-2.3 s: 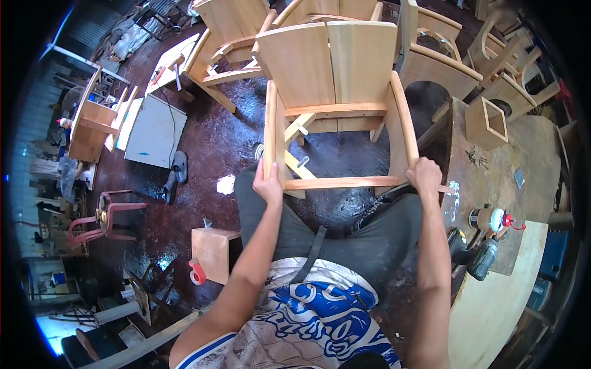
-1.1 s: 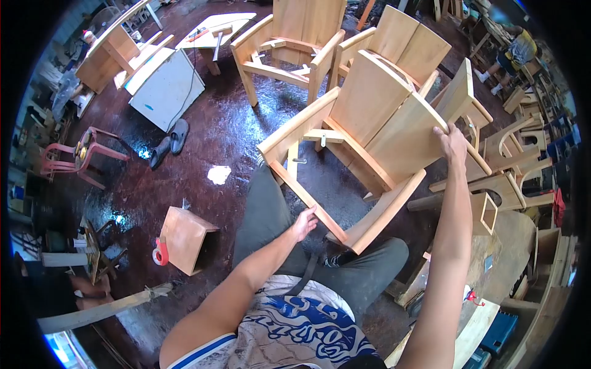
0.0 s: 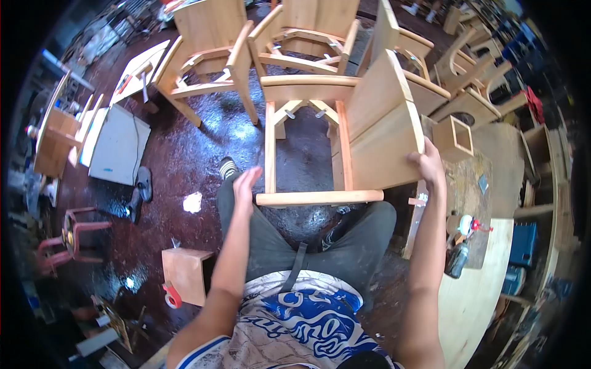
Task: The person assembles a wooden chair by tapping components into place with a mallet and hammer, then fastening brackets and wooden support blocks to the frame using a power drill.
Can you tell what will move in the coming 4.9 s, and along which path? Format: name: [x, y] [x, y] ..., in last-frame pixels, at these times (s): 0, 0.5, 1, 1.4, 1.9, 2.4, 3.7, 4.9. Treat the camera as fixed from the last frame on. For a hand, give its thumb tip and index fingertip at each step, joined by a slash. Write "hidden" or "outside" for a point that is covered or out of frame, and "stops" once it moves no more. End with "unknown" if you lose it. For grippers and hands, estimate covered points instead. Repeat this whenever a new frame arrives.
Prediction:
wooden armchair frame: [340, 134] [331, 130] [329, 124] [335, 125] [337, 133] [339, 142] stops
angled wooden support block with metal bracket: [475, 238] [475, 238] [475, 238] [475, 238] [475, 238] [471, 238] [372, 263] [393, 236]
left hand: [250, 170]/[258, 168] [219, 147]/[228, 156] [218, 135]/[223, 143] [231, 142]/[233, 154] [232, 168]/[237, 171] [267, 230]/[266, 220] [353, 258]/[370, 257] [389, 238]/[387, 238]
right hand: [410, 156]/[409, 140] [371, 157]/[392, 128] [355, 182]/[394, 159] [373, 191]/[407, 166] [391, 187]/[407, 162] [466, 243]/[468, 247] [382, 263]/[386, 253] [444, 179]/[442, 173]

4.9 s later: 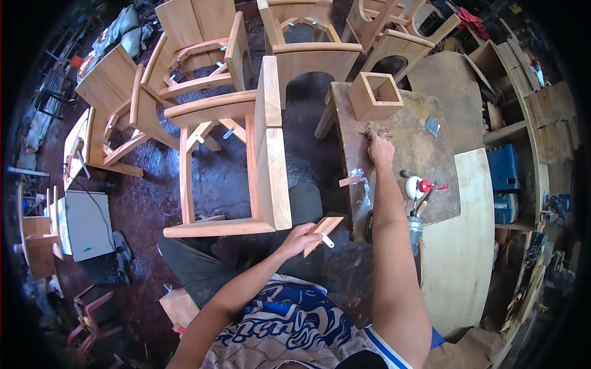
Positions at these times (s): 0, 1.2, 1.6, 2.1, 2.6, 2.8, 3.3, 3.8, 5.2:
angled wooden support block with metal bracket: [321, 234] [321, 248] [323, 246] [320, 246] [319, 246] [319, 245] [322, 246] [333, 235] [335, 227]
cordless power drill: [412, 231] [412, 231] [412, 231] [412, 231] [412, 231] [412, 231] [399, 231] [409, 248] [396, 250]
small dark screw: hidden hidden hidden hidden hidden [418, 173] [417, 174] hidden [359, 228]
left hand: [322, 236]/[323, 234] [322, 251]/[324, 242] [325, 247]/[328, 241] [323, 246]/[325, 243] [322, 247]/[325, 244] [321, 248]/[324, 243] [317, 247]/[327, 241] [327, 236]/[327, 235] [336, 226]/[330, 228]
right hand: [375, 143]/[371, 137] [396, 203]/[398, 197] [426, 175]/[427, 172] [422, 180]/[417, 185] [419, 178]/[417, 185] [421, 180]/[420, 189] [386, 250]/[400, 237] [393, 252]/[401, 243] [392, 261]/[394, 246]

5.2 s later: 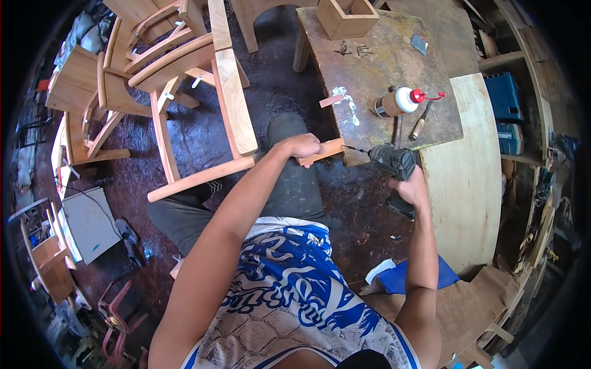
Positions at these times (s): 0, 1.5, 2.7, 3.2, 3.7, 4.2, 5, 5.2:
cordless power drill: [395, 169] [388, 159] [377, 149] [377, 148] [376, 149] stops
right hand: [392, 183]/[392, 165] [392, 173]/[390, 155] [397, 165]/[388, 153] [393, 164]/[388, 154] [392, 163]/[388, 154] [391, 165]/[387, 155] [374, 169]/[380, 153] [377, 166]/[383, 154]

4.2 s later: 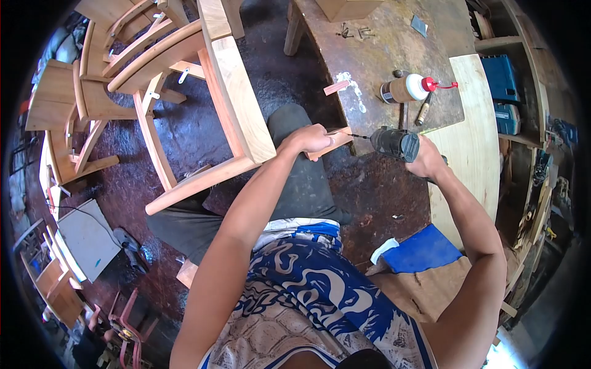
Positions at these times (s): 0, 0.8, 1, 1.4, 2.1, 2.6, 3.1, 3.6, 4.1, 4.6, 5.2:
angled wooden support block with metal bracket: [330, 143] [330, 142] [329, 143] [330, 143] [331, 143] [325, 143] [331, 170] [325, 152] [336, 152] [334, 147] [326, 144]
cordless power drill: [399, 148] [393, 144] [394, 144] [394, 144] [406, 149] [431, 181] [432, 160] [423, 155] [431, 158] stops
small dark screw: [351, 135] [349, 136] [350, 135] [351, 135] [354, 136] [346, 121] [328, 123] [308, 125] [311, 152] stops
left hand: [332, 141]/[323, 145] [332, 141]/[323, 145] [332, 141]/[324, 145] [332, 141]/[324, 146] [332, 142]/[325, 146] [323, 144]/[331, 144] [316, 171]/[348, 168] [329, 157]/[327, 140] [309, 161]/[292, 125] [323, 165]/[316, 144] [320, 157]/[313, 139]
right hand: [406, 157]/[400, 146] [389, 161]/[393, 144] [391, 157]/[395, 144] [390, 157]/[394, 144] [397, 159]/[398, 142] [409, 184]/[412, 168] [406, 143]/[418, 138] [393, 148]/[403, 141] [353, 164]/[346, 145] [358, 115]/[353, 110] [372, 91]/[372, 95]

